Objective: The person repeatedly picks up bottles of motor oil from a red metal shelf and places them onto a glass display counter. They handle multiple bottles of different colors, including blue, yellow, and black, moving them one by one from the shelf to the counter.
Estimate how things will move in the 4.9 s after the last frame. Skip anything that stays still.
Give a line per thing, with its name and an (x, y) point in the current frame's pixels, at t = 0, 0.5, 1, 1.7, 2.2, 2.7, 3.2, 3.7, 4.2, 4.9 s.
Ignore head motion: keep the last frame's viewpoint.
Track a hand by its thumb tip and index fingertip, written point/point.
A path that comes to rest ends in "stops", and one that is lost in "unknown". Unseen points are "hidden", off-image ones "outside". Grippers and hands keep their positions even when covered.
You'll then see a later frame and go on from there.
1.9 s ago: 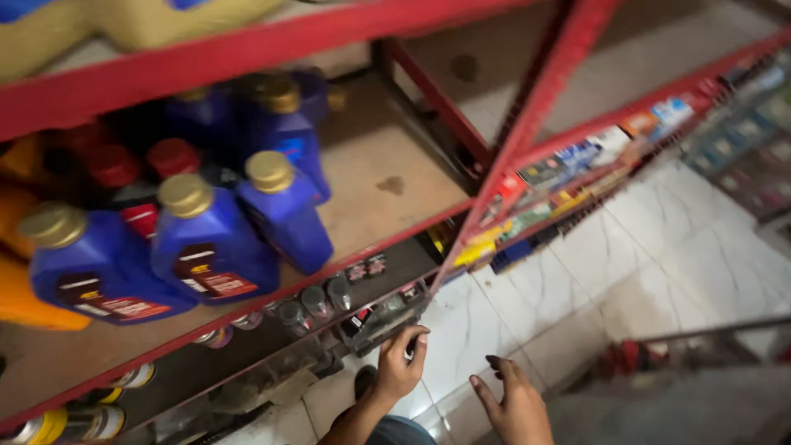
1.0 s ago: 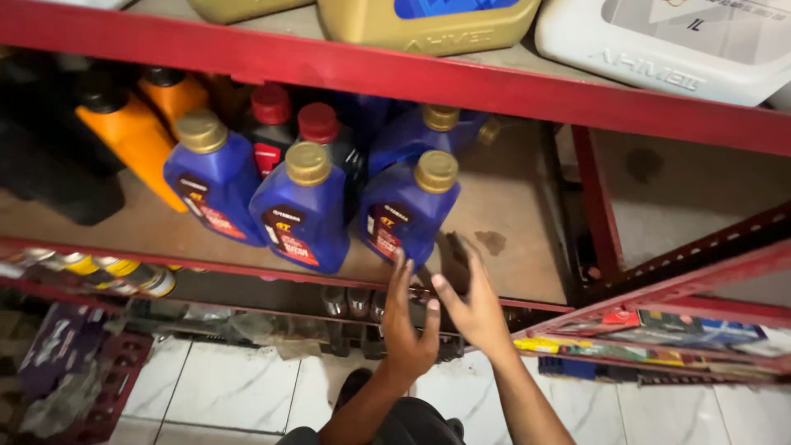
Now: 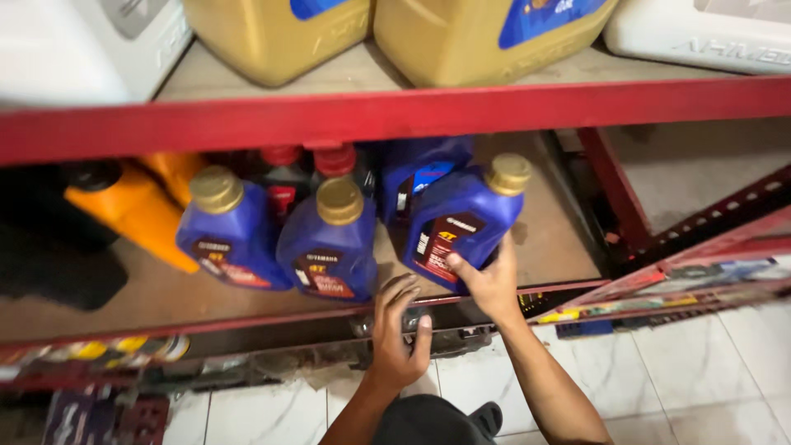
blue Yamaha 4T oil bottle with gold cap: (463, 225) (567, 356) outside outside outside outside outside outside outside outside
left hand: (423, 319)/(414, 292) (485, 406)/(452, 346) outside outside outside outside outside outside outside outside
right hand: (451, 256)/(479, 220) (558, 394)/(587, 352) outside outside outside outside outside outside outside outside

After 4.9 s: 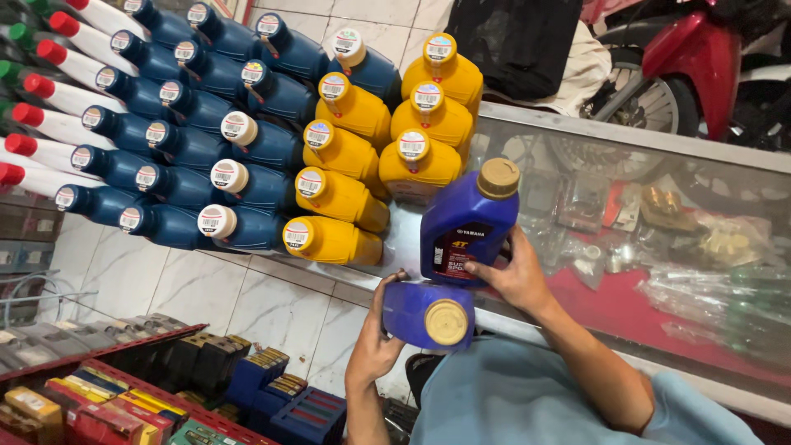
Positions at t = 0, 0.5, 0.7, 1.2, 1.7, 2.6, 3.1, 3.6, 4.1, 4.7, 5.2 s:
blue Yamaha 4T oil bottle with gold cap: (426, 315) (421, 289) (417, 298) (395, 232) stops
blue Yamaha 4T oil bottle with gold cap: (468, 226) (454, 235) (440, 247) (404, 181) stops
left hand: (417, 328)/(394, 275) (459, 305)/(377, 303) (458, 302)/(456, 281) (452, 293)/(394, 277) outside outside outside outside outside outside (448, 391)/(399, 374)
right hand: (467, 265)/(486, 216) (461, 271)/(474, 229) (457, 276)/(463, 232) (449, 294)/(466, 255) (336, 437)/(335, 422) outside outside outside outside outside (461, 370)/(430, 310)

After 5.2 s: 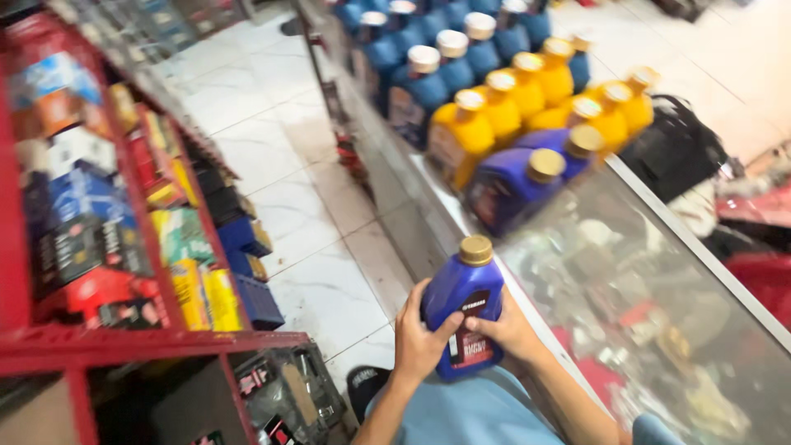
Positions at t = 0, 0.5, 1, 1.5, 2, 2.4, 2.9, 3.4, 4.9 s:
blue Yamaha 4T oil bottle with gold cap: (465, 309) (620, 284) (686, 198) (680, 160) (665, 161) (661, 154) stops
left hand: (463, 314)/(434, 280) (523, 259)/(475, 203) (588, 172)/(602, 115) (572, 164)/(602, 131) (574, 166)/(603, 133) (587, 165)/(603, 122) (406, 293)/(403, 281) (270, 402)/(258, 391) outside
right hand: (468, 322)/(475, 275) (576, 308)/(602, 289) (649, 214)/(698, 208) (644, 176)/(688, 166) (621, 192)/(673, 186) (559, 225)/(605, 225) (486, 276)/(491, 271) (381, 290)/(378, 285) outside

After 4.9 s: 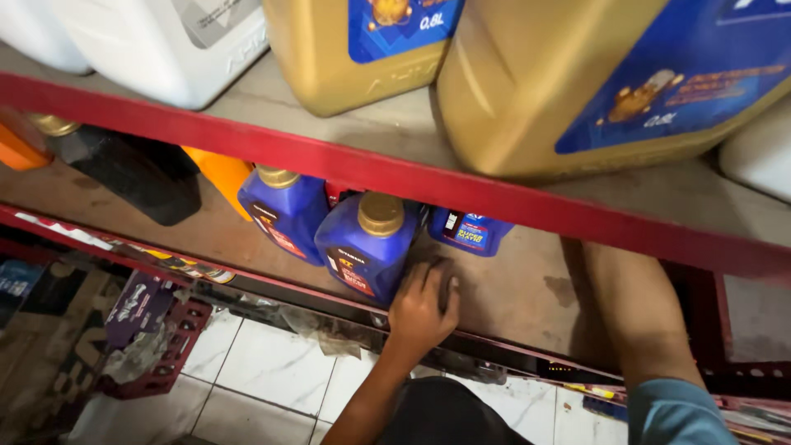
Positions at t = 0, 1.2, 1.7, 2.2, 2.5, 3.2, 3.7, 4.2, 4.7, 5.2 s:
blue Yamaha AT Super Matic oil bottle: hidden (569, 335) outside outside outside outside outside outside hidden hidden
left hand: (452, 280)/(447, 261) (462, 338)/(463, 280) outside outside outside outside outside outside outside (401, 423)/(418, 408)
right hand: (555, 143)/(566, 136) (704, 305)/(773, 305) outside outside outside outside outside outside outside outside

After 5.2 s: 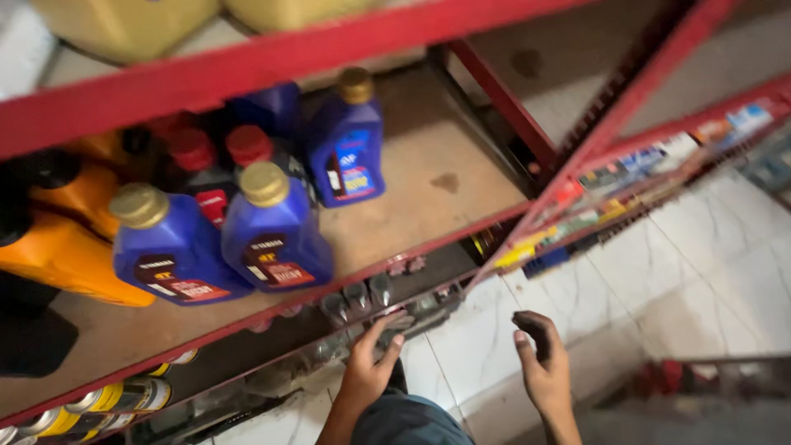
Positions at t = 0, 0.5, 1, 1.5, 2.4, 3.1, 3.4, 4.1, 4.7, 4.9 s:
blue Yamaha AT Super Matic oil bottle: (346, 146) (346, 146) (323, 155) (412, 208) outside outside outside outside outside outside
left hand: (400, 335)/(404, 314) (375, 257)/(335, 228) (359, 239)/(310, 213) (396, 248)/(361, 233) outside outside outside outside outside outside
right hand: (518, 333)/(519, 316) (367, 156)/(374, 136) (329, 181)/(342, 133) (413, 224)/(413, 190) outside outside outside outside outside unknown

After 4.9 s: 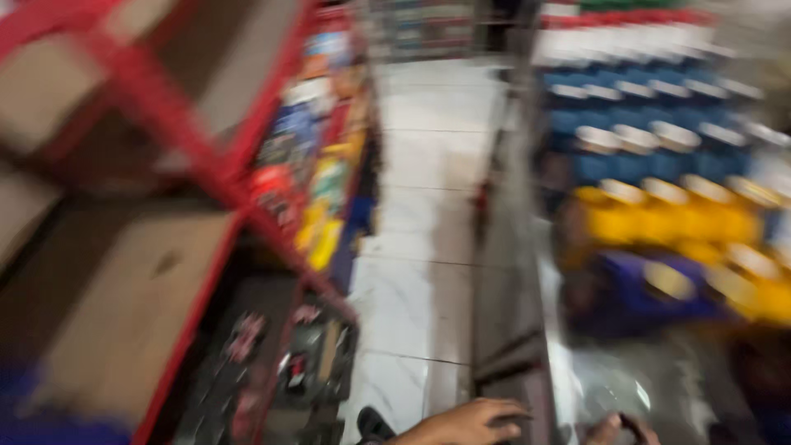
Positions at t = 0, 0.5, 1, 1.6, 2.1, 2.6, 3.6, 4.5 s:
blue Yamaha 4T oil bottle with gold cap: outside outside outside (132, 300) (401, 309) outside outside outside
left hand: (509, 431)/(518, 412) (255, 374)/(250, 361) (69, 442)/outside (160, 367)/(99, 352) (381, 326)/(375, 282) (583, 441)/(618, 387) (641, 391)/(685, 374) (622, 352)/(640, 347)

